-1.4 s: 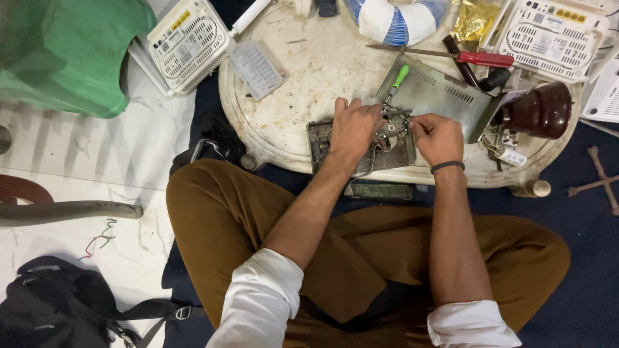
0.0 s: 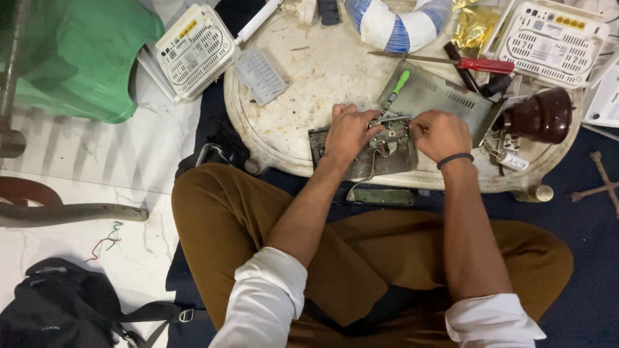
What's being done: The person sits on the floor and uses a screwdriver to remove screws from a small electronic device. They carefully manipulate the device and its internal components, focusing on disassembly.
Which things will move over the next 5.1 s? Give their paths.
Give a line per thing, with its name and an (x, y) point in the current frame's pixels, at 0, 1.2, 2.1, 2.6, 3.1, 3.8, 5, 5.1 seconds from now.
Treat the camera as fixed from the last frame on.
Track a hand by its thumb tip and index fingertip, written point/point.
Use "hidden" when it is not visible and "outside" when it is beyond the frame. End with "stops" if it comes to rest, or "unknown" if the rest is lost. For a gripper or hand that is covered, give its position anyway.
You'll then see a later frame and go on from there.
dark metal device chassis: (366, 151) (364, 149) (364, 147) (365, 147) (365, 138) (363, 128) (357, 125) (357, 124)
left hand: (382, 129)/(379, 113) (383, 127)/(377, 115) (380, 122)/(375, 117) (381, 123)/(377, 111) (386, 118)/(379, 101) (384, 127)/(379, 107) (374, 147)/(385, 107) (378, 149)/(385, 108)
right hand: (416, 127)/(413, 124) (411, 125)/(414, 123) (416, 123)/(417, 117) (414, 122)/(414, 118) (416, 114)/(414, 99) (416, 122)/(417, 100) (413, 135)/(407, 119) (413, 137)/(406, 120)

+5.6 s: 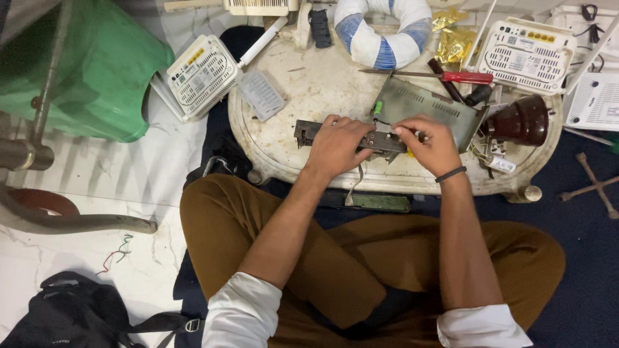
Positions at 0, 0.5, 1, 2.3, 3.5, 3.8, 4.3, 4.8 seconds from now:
yellow-handled screwdriver: (410, 153) hidden hidden (412, 155) (393, 144) (396, 141) (408, 151) (411, 150)
left hand: (370, 152)/(373, 129) (370, 151)/(371, 127) (371, 155)/(371, 131) (371, 150)/(373, 126) (368, 138)/(377, 112) (368, 137)/(376, 113) (369, 139)/(375, 115) (387, 141)/(374, 118)
right hand: (399, 132)/(396, 127) (384, 138)/(391, 133) (384, 142)/(391, 134) (425, 143)/(422, 138) (395, 156)/(396, 141) (400, 156)/(399, 141) (405, 153)/(402, 139) (409, 149)/(407, 138)

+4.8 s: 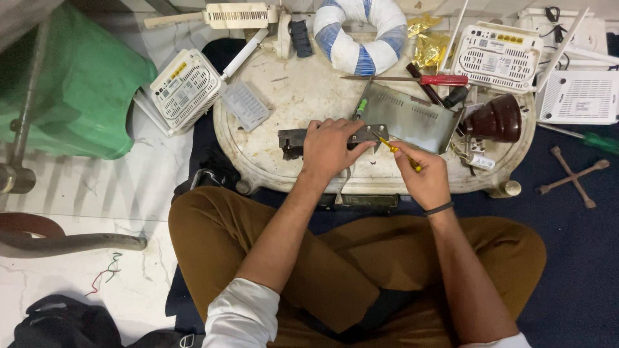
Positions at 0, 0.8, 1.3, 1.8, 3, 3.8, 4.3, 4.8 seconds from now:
left hand: (374, 146)/(360, 124) (374, 146)/(360, 123) (373, 146)/(361, 124) (372, 156)/(349, 111) (360, 132)/(360, 112) (360, 128)/(361, 128) stops

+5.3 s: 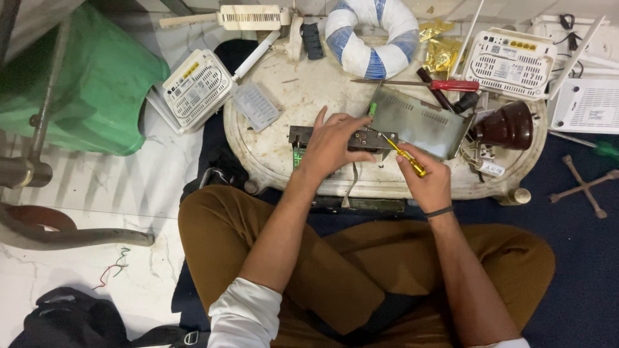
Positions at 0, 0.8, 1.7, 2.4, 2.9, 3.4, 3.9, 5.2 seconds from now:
yellow-handled screwdriver: (404, 155) (401, 161) (402, 158) (392, 133) (385, 130) (381, 135) (382, 134) (393, 153)
left hand: (372, 163)/(368, 120) (364, 150)/(350, 131) (369, 158)/(362, 139) (367, 155)/(360, 138) (368, 156)/(359, 139) (368, 157)/(358, 139) (369, 155)/(359, 137) (364, 146)/(349, 135)
right hand: (399, 157)/(402, 144) (399, 162)/(400, 151) (398, 156)/(400, 143) (385, 142)/(403, 142) (386, 147)/(402, 141) (390, 149)/(400, 142) (391, 147)/(396, 138) (394, 159)/(393, 144)

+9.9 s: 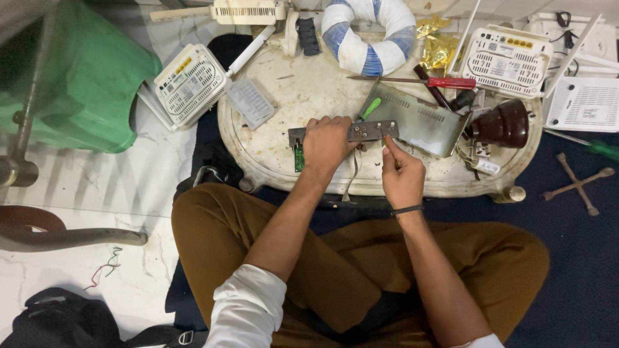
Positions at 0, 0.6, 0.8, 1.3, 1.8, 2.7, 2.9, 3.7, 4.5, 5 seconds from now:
yellow-handled screwdriver: (389, 150) (389, 149) (389, 146) (389, 145) (391, 148) (392, 149) (392, 148) (388, 149) (390, 113) (374, 115)
left hand: (357, 141)/(347, 129) (360, 143)/(350, 106) (369, 143)/(363, 119) (363, 129)/(361, 124) (365, 145)/(361, 115) (354, 143)/(359, 122) stops
right hand: (385, 150)/(388, 135) (387, 152)/(388, 136) (388, 151)/(390, 135) (388, 151)/(389, 135) (388, 149)/(390, 135) (389, 151)/(392, 141) (389, 150)/(392, 138) (385, 150)/(388, 138) (376, 122)/(391, 124) (372, 130)/(388, 127)

